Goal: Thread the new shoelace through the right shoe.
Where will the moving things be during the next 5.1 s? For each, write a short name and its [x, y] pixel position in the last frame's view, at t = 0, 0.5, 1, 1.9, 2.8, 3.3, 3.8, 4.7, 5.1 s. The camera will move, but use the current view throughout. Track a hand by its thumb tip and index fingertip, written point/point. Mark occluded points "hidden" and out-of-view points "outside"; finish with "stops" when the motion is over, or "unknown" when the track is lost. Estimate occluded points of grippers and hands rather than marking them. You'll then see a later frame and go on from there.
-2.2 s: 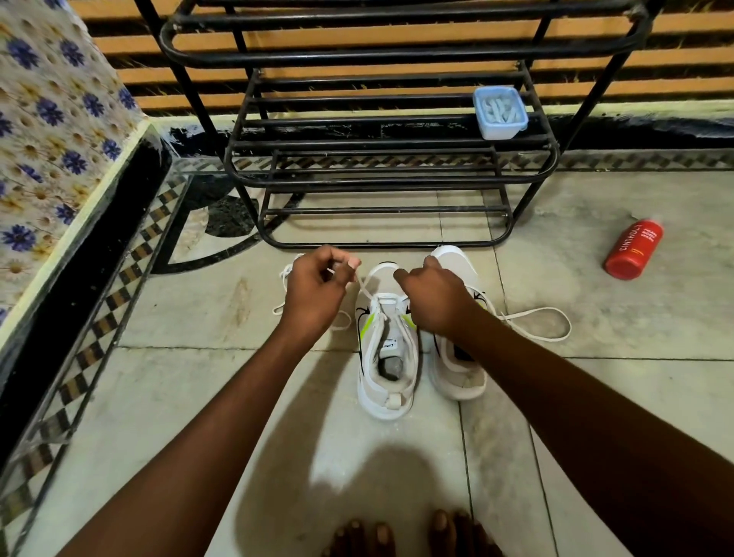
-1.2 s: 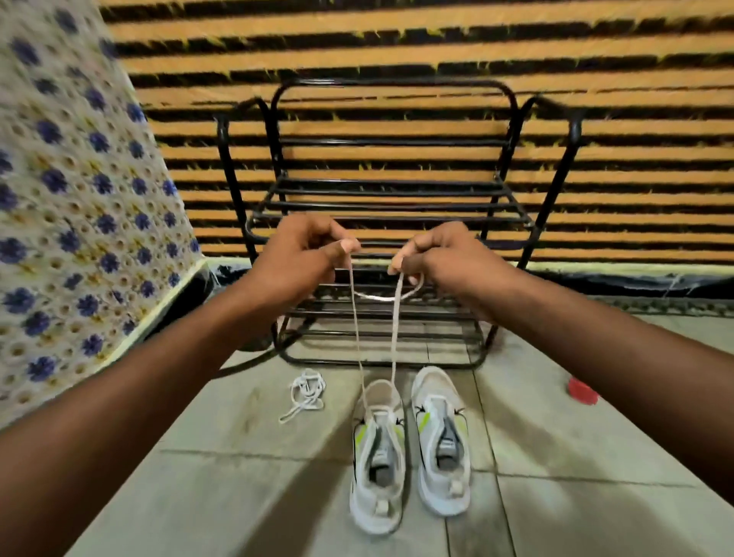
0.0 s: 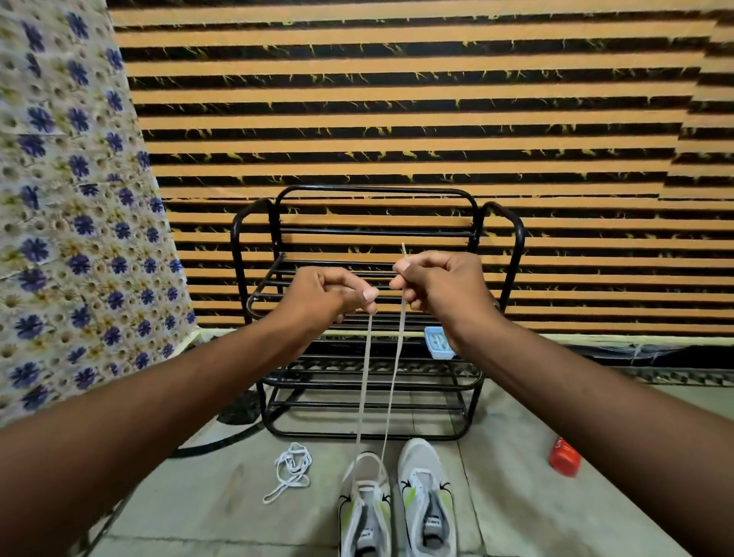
white shoelace: [378, 373] [362, 366] [361, 366] [364, 368] [355, 435] [375, 477] [386, 479] [365, 488] [361, 473]
left hand: [372, 294]/[369, 297] [354, 286]/[340, 274] [347, 280]/[345, 286] [354, 278]/[353, 283] [355, 314]/[353, 325] [359, 448]/[357, 451] [345, 495]/[353, 491] [333, 461]/[335, 470] [354, 407]/[357, 406]
right hand: [406, 266]/[398, 270] [376, 261]/[371, 267] [381, 257]/[376, 262] [386, 251]/[383, 252] [428, 297]/[433, 320] [411, 424]/[397, 415] [365, 510]/[375, 500] [357, 504]/[370, 512] [397, 412]/[390, 391]

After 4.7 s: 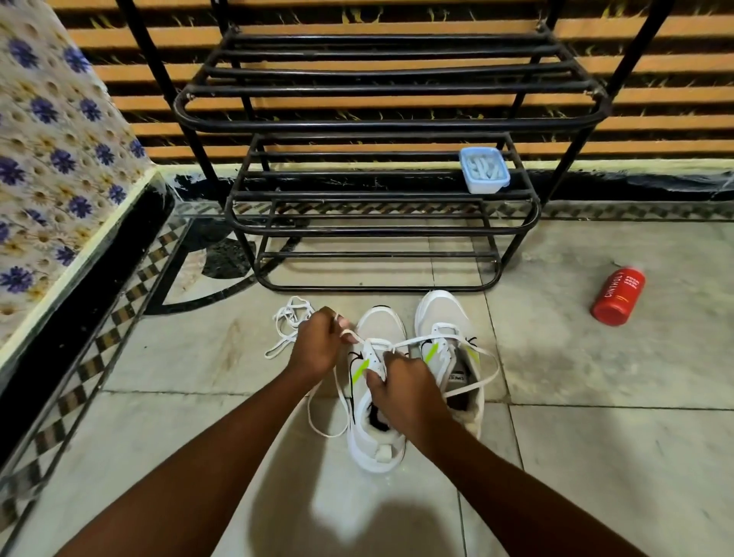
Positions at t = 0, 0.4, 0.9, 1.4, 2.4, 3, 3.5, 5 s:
white shoelace: [378, 347] [376, 344] [402, 195] [407, 192] [362, 190] [367, 193] [370, 363] [385, 346]
white sneaker with neon accents: [376, 393] [384, 422] [384, 422] [384, 422] [384, 422] [384, 422] [384, 422] [382, 394]
left hand: [339, 319]/[342, 329] [362, 261]/[366, 259] outside outside outside outside [355, 203]/[350, 207] [374, 347]/[374, 342]
right hand: [370, 365]/[385, 370] [429, 267]/[418, 237] outside outside outside outside [504, 162]/[493, 149] [415, 343]/[403, 336]

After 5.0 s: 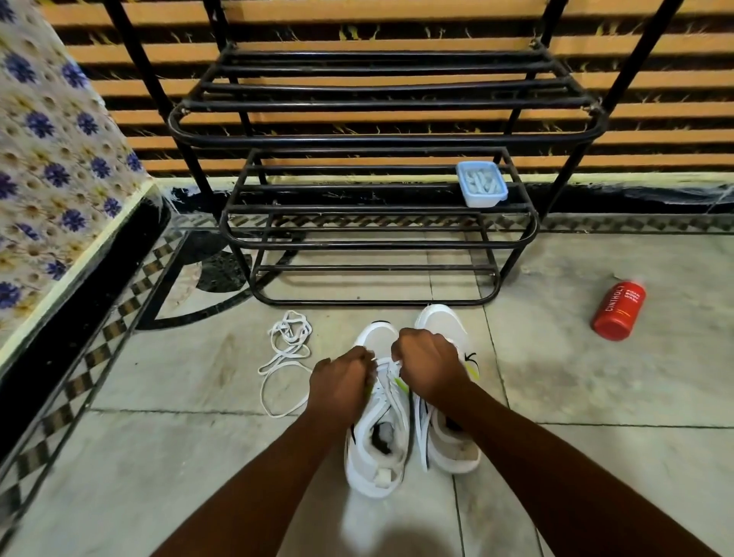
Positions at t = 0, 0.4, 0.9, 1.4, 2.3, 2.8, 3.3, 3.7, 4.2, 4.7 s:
white shoelace: [382, 363] [381, 363] [384, 362] [395, 360] [386, 204] [378, 208] [362, 207] [368, 207] [375, 202] [386, 206]
white sneaker with neon accents: [378, 413] [378, 414] [377, 412] [378, 440] stops
left hand: [370, 363]/[371, 358] [363, 372]/[371, 359] [367, 378]/[377, 361] [371, 274]/[362, 248] outside outside outside outside outside outside
right hand: [413, 360]/[400, 352] [416, 353]/[405, 351] [413, 354]/[404, 353] [433, 247]/[417, 242] outside outside outside outside outside outside

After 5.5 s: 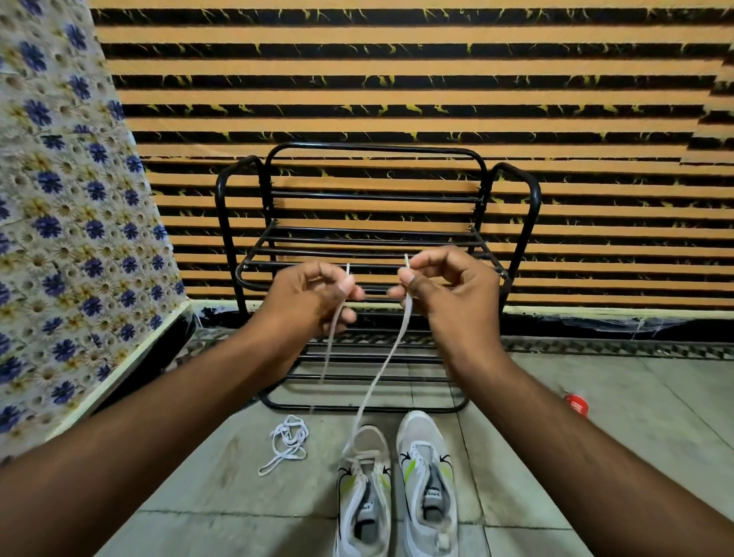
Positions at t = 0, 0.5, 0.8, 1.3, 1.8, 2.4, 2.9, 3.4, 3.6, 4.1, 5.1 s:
white shoelace: [373, 385] [392, 460] [386, 455] [346, 460] [342, 463] [341, 463] [353, 467] [349, 469] [356, 467] [370, 467] [347, 465]
white sneaker with neon accents: [364, 498] [364, 498] [369, 473] [365, 475] [361, 483] [360, 481] [358, 485] [355, 489] [356, 491] [359, 494] [358, 501]
left hand: [346, 282]/[351, 287] [334, 463]/[340, 462] [356, 483]/[353, 460] [350, 488]/[357, 472] [345, 492]/[358, 473] [349, 487]/[362, 468] [349, 493]/[357, 475] [355, 484]/[355, 475] [348, 462]/[350, 479] [349, 467]/[354, 466] [336, 445]/[337, 446]
right hand: [407, 274]/[411, 266] [396, 374]/[392, 371] [389, 423]/[385, 420] [377, 460]/[363, 444] [371, 457]/[362, 451] [367, 461]/[363, 455] [365, 469]/[368, 457] [366, 462]/[364, 451] [367, 474]/[371, 467] [378, 515]/[371, 486] [386, 525]/[377, 488]

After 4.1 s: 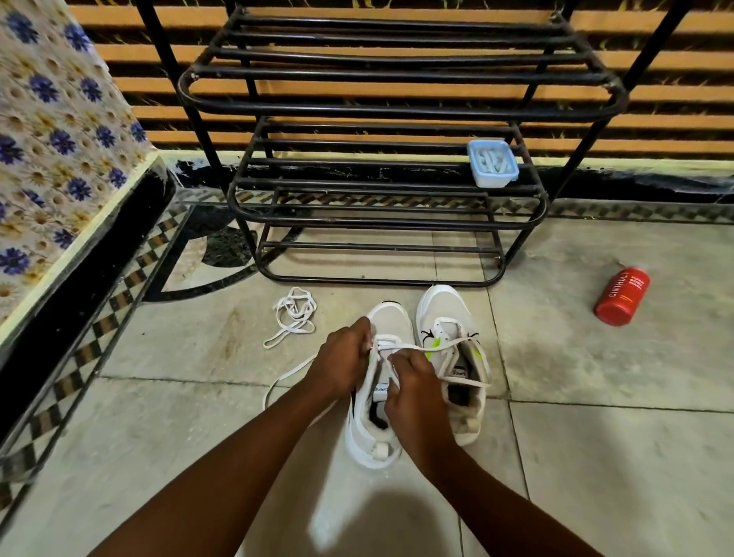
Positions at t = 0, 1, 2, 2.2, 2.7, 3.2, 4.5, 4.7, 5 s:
white shoelace: [388, 346] [361, 345] [344, 365] [339, 349] [344, 357] [347, 355] [320, 365] [320, 362] [324, 351]
left hand: [363, 345]/[369, 344] [348, 324]/[349, 324] [348, 298]/[345, 312] [319, 285]/[325, 288] [327, 359]/[330, 359] [332, 348]/[322, 356] [352, 258]/[341, 239] [340, 252]/[334, 235] [331, 267]/[333, 253]
right hand: [396, 394]/[388, 365] [403, 400]/[394, 364] [404, 399]/[391, 367] [402, 402]/[391, 367] [401, 395]/[391, 361] [388, 374]/[391, 358] [322, 343]/[323, 326] [346, 329]/[335, 338] [347, 324]/[335, 303]

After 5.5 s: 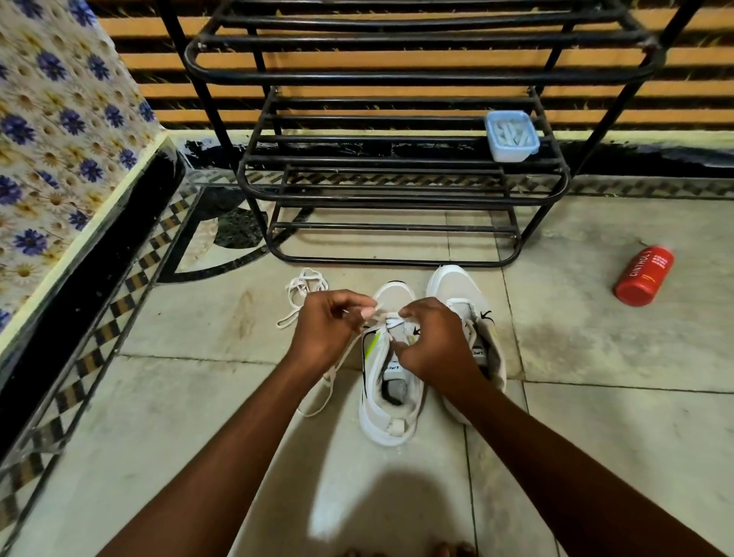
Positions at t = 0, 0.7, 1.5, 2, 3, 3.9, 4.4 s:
white shoelace: [344, 354] [322, 341] stops
left hand: [366, 311]/[372, 307] [386, 335]/[397, 337] [386, 335]/[395, 333] [384, 339]/[398, 339] [393, 338]/[403, 333] [382, 341]/[400, 335] [383, 337]/[399, 335]
right hand: [395, 346]/[402, 318] [418, 340]/[415, 320] [409, 343]/[410, 323] [410, 352]/[411, 324] [405, 348]/[410, 328] [416, 328]/[416, 326] [417, 329]/[417, 327]

